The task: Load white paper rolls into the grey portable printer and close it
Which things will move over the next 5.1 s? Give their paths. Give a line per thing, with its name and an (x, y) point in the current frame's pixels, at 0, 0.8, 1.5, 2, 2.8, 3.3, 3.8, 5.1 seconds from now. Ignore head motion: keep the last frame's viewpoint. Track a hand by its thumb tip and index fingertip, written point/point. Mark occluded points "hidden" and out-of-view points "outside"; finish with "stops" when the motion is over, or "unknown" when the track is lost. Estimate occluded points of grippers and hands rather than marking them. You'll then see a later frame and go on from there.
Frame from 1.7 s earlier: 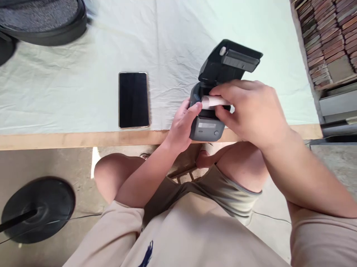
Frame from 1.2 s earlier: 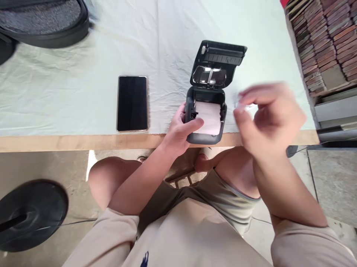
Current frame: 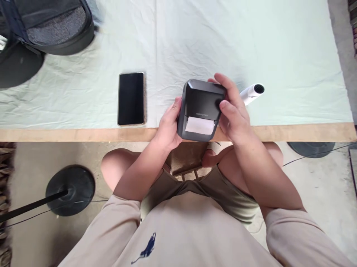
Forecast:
grey portable printer: (201, 110) (199, 109) (199, 106) (196, 102) (196, 98) (196, 98) (198, 99) (194, 96)
white paper roll with narrow core: (200, 126) (196, 121) (202, 103) (261, 90) (223, 99) stops
white paper roll with wide black core: (252, 94) hidden hidden hidden (251, 93) (269, 82) (270, 78) (264, 89)
left hand: (189, 93)/(194, 98) (179, 86)/(197, 96) (183, 93)/(193, 97) (181, 94)/(189, 95) (174, 91)/(188, 90) (174, 91)/(188, 91) (175, 93)/(189, 94) (170, 90)/(187, 90)
right hand: (220, 106)/(211, 75) (202, 114)/(209, 82) (208, 108)/(198, 93) (245, 98)/(259, 79) (238, 98)/(258, 77) (258, 85)/(279, 69) (250, 84)/(278, 57) (244, 96)/(287, 63)

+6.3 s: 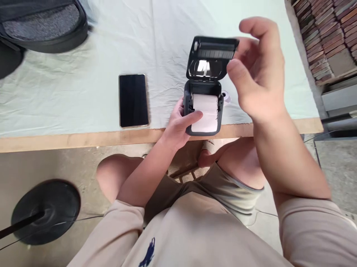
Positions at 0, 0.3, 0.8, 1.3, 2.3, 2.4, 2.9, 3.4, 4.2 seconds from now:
grey portable printer: (205, 100) (205, 106) (205, 108) (207, 110) (205, 103) (203, 104) (196, 98) (195, 96) (201, 97)
white paper roll with narrow core: (226, 97) (226, 97) (226, 97) (226, 97) (226, 97) (226, 97) (226, 97) (226, 97) (290, 55)
white paper roll with wide black core: (205, 108) (207, 123) (205, 123) (204, 123) (274, 58) (333, 62) (236, 91) (243, 92) (243, 92)
left hand: (207, 111)/(198, 99) (208, 110)/(200, 98) (197, 96)/(202, 97) (189, 94)/(202, 97) (192, 89)/(204, 96) (188, 87)/(203, 95) (176, 86)/(192, 91) (181, 88)/(193, 94) (189, 91)/(198, 93)
right hand: (226, 67)/(225, 41) (218, 98)/(210, 84) (213, 107)/(208, 91) (216, 122)/(213, 91) (265, 86)/(275, 37) (304, 82)/(305, 54) (235, 100)/(235, 90) (216, 107)/(215, 88) (285, 49)/(315, 16)

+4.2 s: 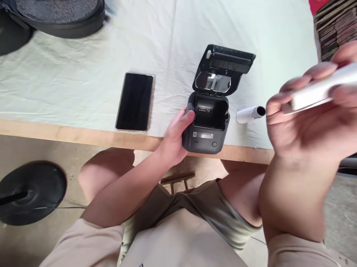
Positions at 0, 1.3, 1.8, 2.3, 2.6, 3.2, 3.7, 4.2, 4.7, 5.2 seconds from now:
grey portable printer: (208, 115) (210, 116) (210, 122) (209, 125) (214, 126) (212, 124) (213, 118) (215, 121) (203, 112) (200, 109)
white paper roll with narrow core: (324, 89) (210, 125) (209, 142) (206, 144) (210, 147) (206, 141) (211, 122) (228, 123) (238, 127) (228, 127)
left hand: (196, 106)/(205, 109) (212, 133)/(201, 113) (215, 129)/(204, 110) (192, 105)/(204, 116) (207, 114)/(206, 115) (192, 107)/(203, 111) (200, 108)/(208, 112) (205, 111)/(209, 115) (181, 101)/(197, 108) (177, 101)/(196, 103)
right hand: (317, 81)/outside (230, 128)/(235, 123) (225, 124)/(228, 102) (219, 131)/(222, 99) (219, 133)/(222, 98) (218, 142)/(224, 102) (253, 100)/(261, 107) (233, 132)/(232, 112) (222, 134)/(233, 117) (243, 117)/(258, 100)

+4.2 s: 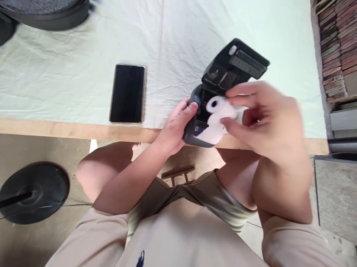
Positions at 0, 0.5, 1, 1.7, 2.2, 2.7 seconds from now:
grey portable printer: (208, 108) (196, 100) (193, 97) (197, 99) (202, 109) (202, 106)
white paper roll with narrow core: (221, 110) (232, 114) (223, 115) (223, 115) hidden hidden
white paper roll with wide black core: (253, 101) (253, 101) (247, 100) (274, 92) (219, 99) (197, 112)
left hand: (197, 98)/(202, 103) (173, 90)/(190, 95) (169, 90)/(188, 91) (177, 88)/(197, 90) (192, 97)/(197, 100) (200, 112)/(195, 103)
right hand: (226, 118)/(224, 97) (216, 122)/(226, 103) (238, 105)/(252, 86) (265, 94)/(263, 78) (219, 114)/(219, 88) (204, 133)/(195, 131)

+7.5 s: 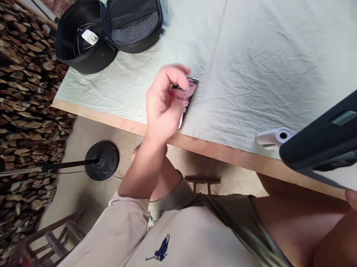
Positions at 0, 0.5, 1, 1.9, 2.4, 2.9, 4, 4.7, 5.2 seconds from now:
grey portable printer: hidden (260, 132) (247, 128) (235, 115) (232, 108) (231, 107) (233, 116) (227, 112) (229, 116)
white paper roll with narrow core: (274, 138) (274, 138) (274, 138) (274, 138) (274, 138) (281, 135) (245, 117) (227, 118) (230, 129)
white paper roll with wide black core: hidden (246, 158) (231, 152) (240, 117) outside (337, 122) stops
left hand: (194, 103)/(185, 95) (231, 107)/(252, 117) (217, 104)/(233, 113) (223, 108)/(232, 110) (208, 99)/(228, 104) (207, 95)/(228, 101) (221, 103)/(230, 108) (226, 123)/(223, 107) (226, 132)/(222, 111)

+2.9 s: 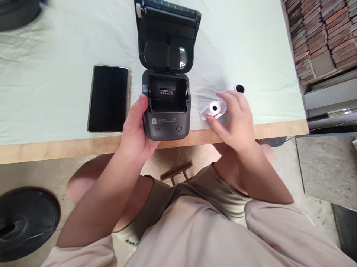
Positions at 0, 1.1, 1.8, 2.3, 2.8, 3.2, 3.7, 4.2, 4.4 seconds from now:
grey portable printer: (167, 95) (171, 103) (162, 100) (166, 104) (164, 112) (169, 116) (163, 103) (170, 104) (164, 99)
white paper roll with narrow core: (213, 111) (179, 101) (164, 106) (174, 117) (169, 132) (175, 132) (172, 104) (181, 102) (266, 76)
left hand: (138, 87)/(160, 89) (154, 92)/(165, 95) (164, 111)/(158, 97) (168, 120)/(160, 101) (153, 103)/(160, 100) (144, 93)/(152, 106) (145, 95)/(157, 100) (156, 99)/(162, 98) (149, 94)/(160, 95)
right hand: (210, 117)/(214, 96) (169, 95)/(176, 96) (172, 136)/(172, 119) (188, 63)/(181, 70) (167, 107)/(169, 79) (184, 121)/(174, 80) (189, 41)/(215, 53) (184, 108)/(168, 87) (234, 98)/(251, 71)

